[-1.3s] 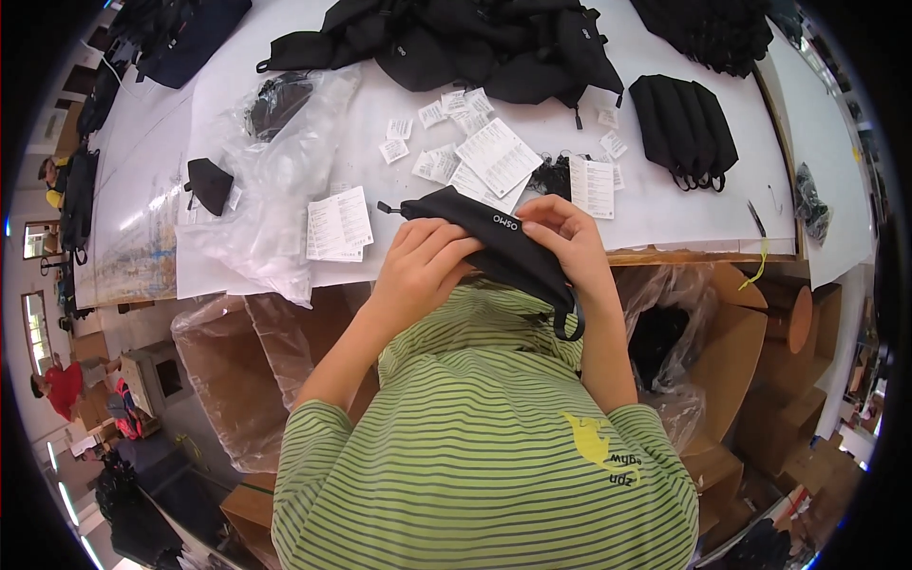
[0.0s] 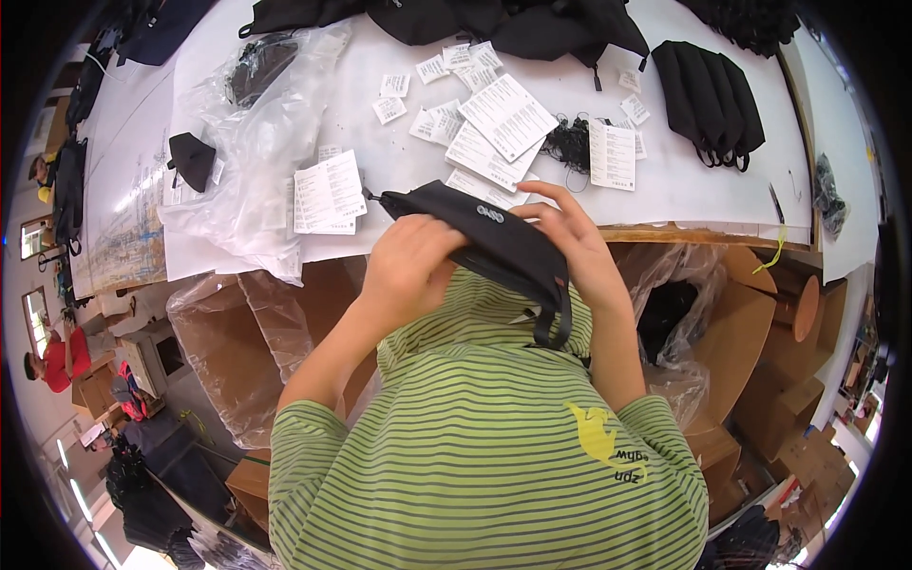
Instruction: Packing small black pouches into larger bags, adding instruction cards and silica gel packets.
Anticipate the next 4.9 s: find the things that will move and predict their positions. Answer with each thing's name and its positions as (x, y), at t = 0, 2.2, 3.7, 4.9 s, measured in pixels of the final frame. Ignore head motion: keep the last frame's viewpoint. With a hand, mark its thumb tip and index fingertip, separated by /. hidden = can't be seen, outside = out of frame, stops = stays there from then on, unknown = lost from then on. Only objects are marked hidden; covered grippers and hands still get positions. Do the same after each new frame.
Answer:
black zippered pouch: (487, 239) (520, 261) (430, 196) (459, 184)
left hand: (451, 257)/(465, 241) (502, 308)/(503, 287) (463, 210)/(453, 177) (459, 158)/(480, 158)
right hand: (529, 224)/(516, 200) (543, 250)/(560, 244) (526, 243)/(533, 231) (515, 272)/(523, 264)

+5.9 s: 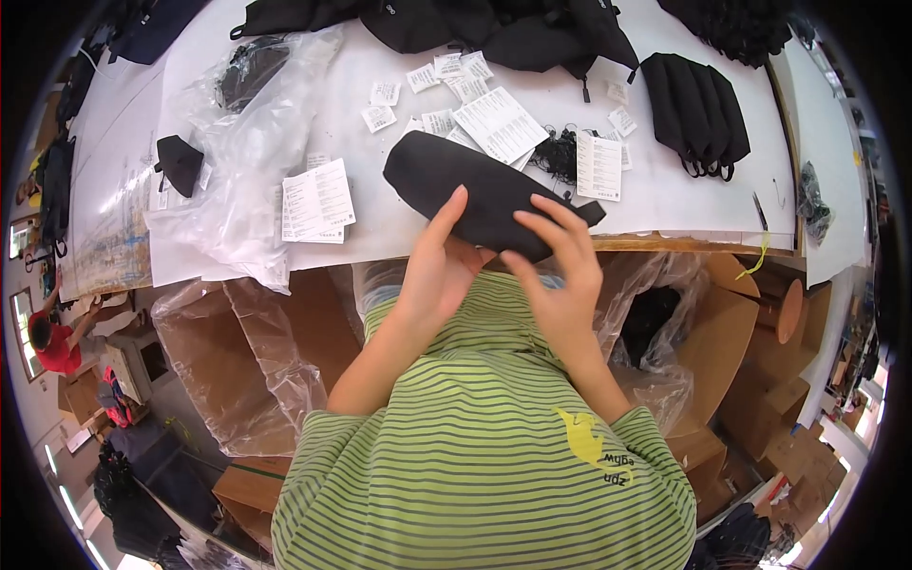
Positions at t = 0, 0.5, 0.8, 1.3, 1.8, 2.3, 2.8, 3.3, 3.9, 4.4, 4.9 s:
black zippered pouch: (482, 195) (569, 190) (783, 120) (736, 122) stops
white instruction card: (598, 167) (598, 167) (598, 167) (598, 167) (598, 167) (598, 167) (598, 167) (598, 167) (598, 167) (628, 173) (572, 183)
thin black tag string: hidden hidden hidden hidden hidden (596, 134) (621, 134) (605, 204) (614, 232) (694, 259) (650, 233)
left hand: (450, 190)/(474, 179) (442, 195)/(439, 170) (462, 208)/(426, 166) (452, 168)/(420, 137) (472, 143)/(445, 107) (504, 133)/(483, 80) (588, 139)/(587, 148) (608, 207)/(598, 202) (608, 237)/(596, 239) (604, 168)/(583, 157) (582, 197)/(566, 177)
right hand: (511, 255)/(526, 213) (649, 199)/(652, 177) (790, 164)/(785, 164) (722, 145)/(728, 144) (619, 151)/(629, 155) (596, 124)/(604, 120) (648, 140)/(658, 140) (604, 213)/(593, 202) (625, 231)/(601, 238) (703, 259)/(683, 259) (653, 238)/(633, 238)

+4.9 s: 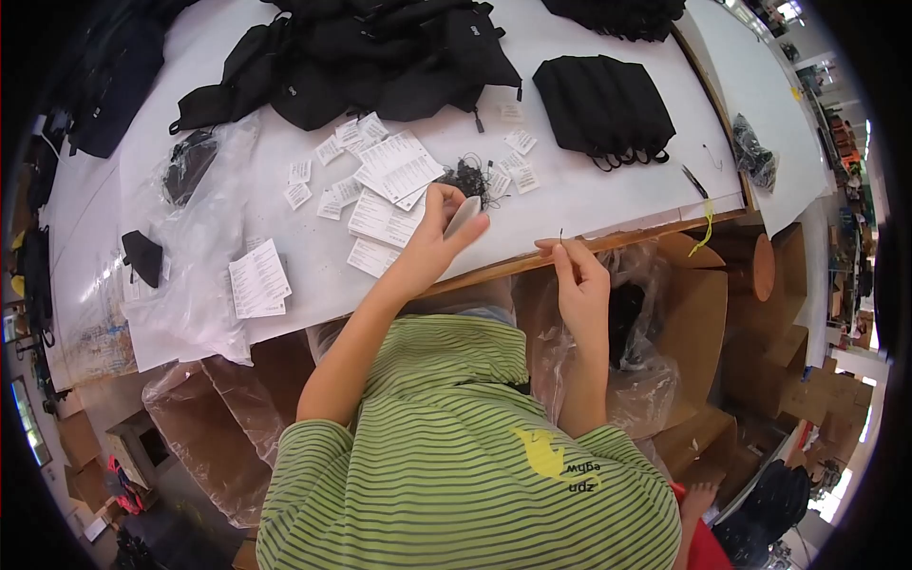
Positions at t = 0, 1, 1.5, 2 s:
white instruction card: (463, 217) (406, 284) (406, 280) (411, 278)
thin black tag string: (559, 239) (448, 270) stops
left hand: (479, 226)/(462, 211) (431, 287)/(431, 267) (428, 287)/(431, 264) (420, 288)/(431, 260)
right hand: (562, 243)/(544, 250) (450, 280)/(448, 287) (447, 277)/(451, 286) (443, 282)/(451, 289)

